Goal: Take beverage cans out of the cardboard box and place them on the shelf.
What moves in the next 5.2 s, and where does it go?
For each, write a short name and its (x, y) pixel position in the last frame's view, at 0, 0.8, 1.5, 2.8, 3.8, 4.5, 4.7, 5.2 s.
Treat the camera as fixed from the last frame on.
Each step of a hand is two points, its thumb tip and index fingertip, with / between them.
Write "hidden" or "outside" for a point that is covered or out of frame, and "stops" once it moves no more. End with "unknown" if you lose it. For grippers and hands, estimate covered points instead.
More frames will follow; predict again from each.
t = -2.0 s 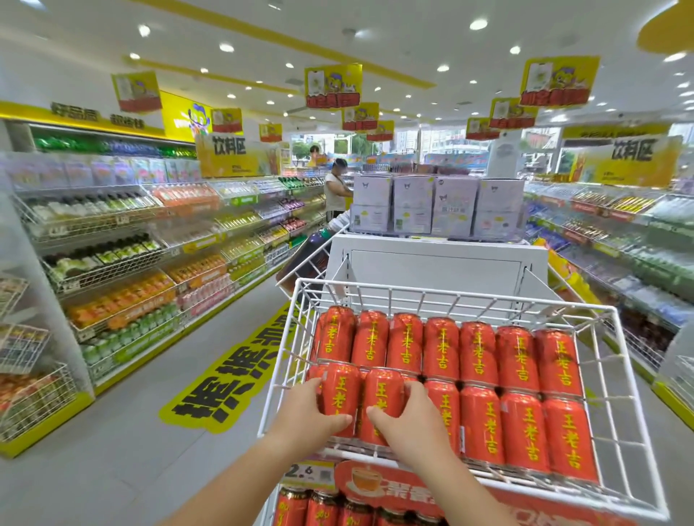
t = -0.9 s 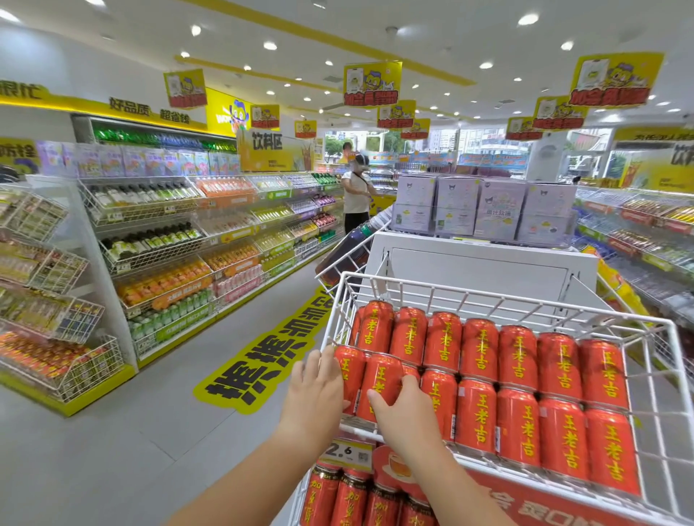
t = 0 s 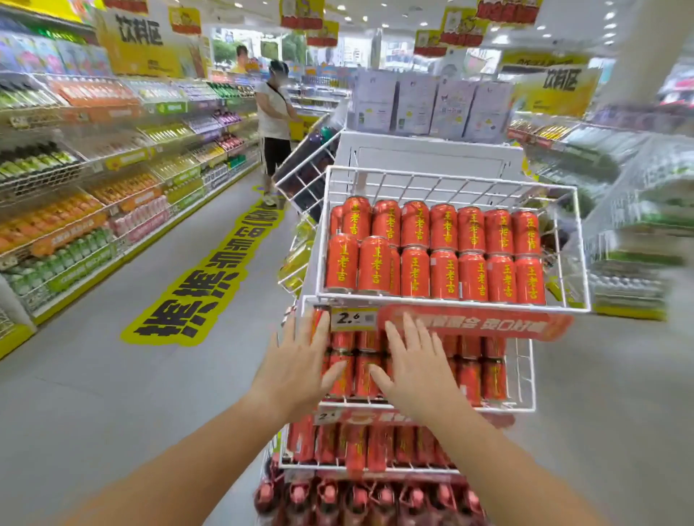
red beverage can: hidden hidden outside outside (384, 359) (413, 255) (422, 263) (416, 267)
red beverage can: outside outside outside outside (468, 368) (460, 262) (451, 264) (445, 270)
left hand: (343, 361)/(320, 324) outside outside outside (408, 387)/(382, 343) (435, 267)/(413, 250) (435, 276)/(408, 226) (428, 269)/(406, 226)
right hand: (371, 360)/(389, 319) outside outside outside (453, 356)/(468, 357) (453, 253)/(468, 254) (442, 258)/(450, 258) (438, 261)/(451, 252)

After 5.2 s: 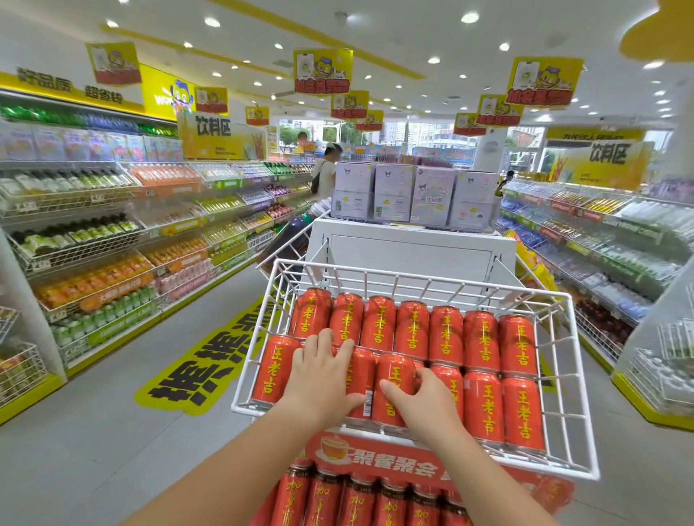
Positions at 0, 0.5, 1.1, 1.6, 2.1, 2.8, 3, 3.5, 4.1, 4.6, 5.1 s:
left hand: (369, 388)/(350, 330) (375, 393)/(356, 335) (325, 462)/(313, 371) outside/(239, 521) outside outside outside outside outside outside outside
right hand: (381, 379)/(411, 364) (385, 384)/(414, 362) (344, 431)/(386, 381) outside outside outside outside outside outside outside outside

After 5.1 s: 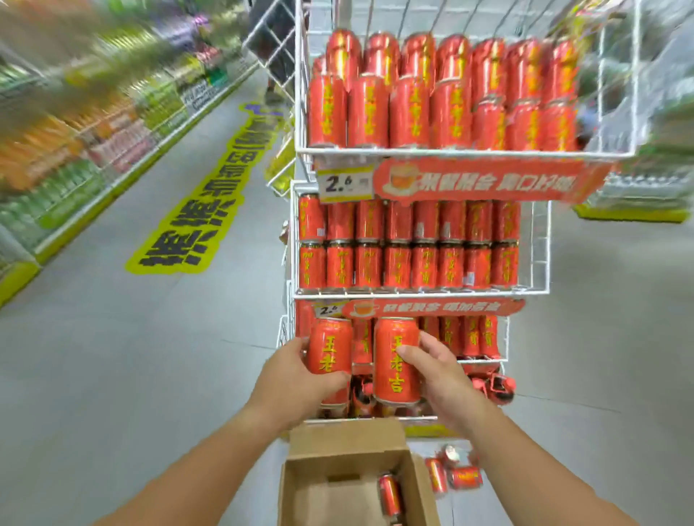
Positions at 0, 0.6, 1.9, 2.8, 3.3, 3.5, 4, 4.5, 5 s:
red beverage can: (330, 361) (405, 137) (507, 117) (500, 118) (497, 105) stops
red beverage can: (397, 361) (503, 142) (550, 115) (535, 120) (541, 103) stops
left hand: (348, 380)/(331, 358) (439, 147)/(406, 119) (524, 121)/(506, 74) (522, 133)/(510, 64) (517, 134)/(494, 53) (476, 160)/(450, 71) (370, 311)/(348, 228) (363, 453)/(341, 392) (366, 513)/(350, 471)
right hand: (394, 354)/(389, 341) (500, 125)/(481, 126) (547, 96)/(535, 105) (539, 104)/(543, 91) (533, 105)/(545, 85) (511, 120)/(516, 113) (414, 283)/(434, 249) (397, 442)/(408, 415) (389, 521)/(397, 500)

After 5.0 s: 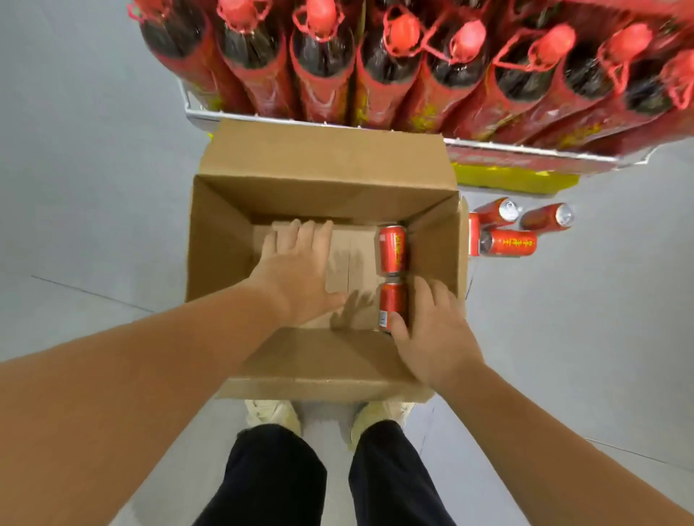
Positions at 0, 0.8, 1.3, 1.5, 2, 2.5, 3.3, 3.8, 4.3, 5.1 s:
red beverage can: (393, 249) (393, 244) (356, 238) (327, 237) hidden hidden hidden hidden hidden hidden
red beverage can: (393, 306) (377, 308) (382, 306) (388, 299) (610, 193) hidden hidden hidden hidden hidden
left hand: (349, 287)/(327, 216) (402, 257)/(392, 261) (367, 251)/(354, 243) (338, 256)/(323, 241) unknown
right hand: (392, 306)/(413, 274) (367, 299)/(385, 303) (366, 297)/(387, 299) (370, 293)/(393, 293) (512, 135)/(581, 132) unknown

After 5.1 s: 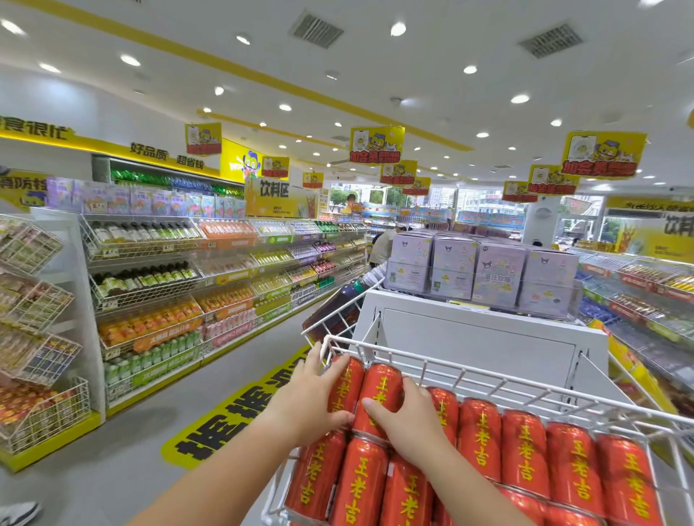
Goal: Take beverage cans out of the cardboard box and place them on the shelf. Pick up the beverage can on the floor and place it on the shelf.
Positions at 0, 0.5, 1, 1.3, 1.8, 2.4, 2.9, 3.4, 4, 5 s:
left hand: (354, 416)/(347, 350) (336, 450)/(335, 366) outside/(324, 463) outside outside outside outside outside outside outside
right hand: (362, 399)/(391, 381) (365, 409)/(402, 379) outside/(412, 493) outside outside outside outside outside outside outside

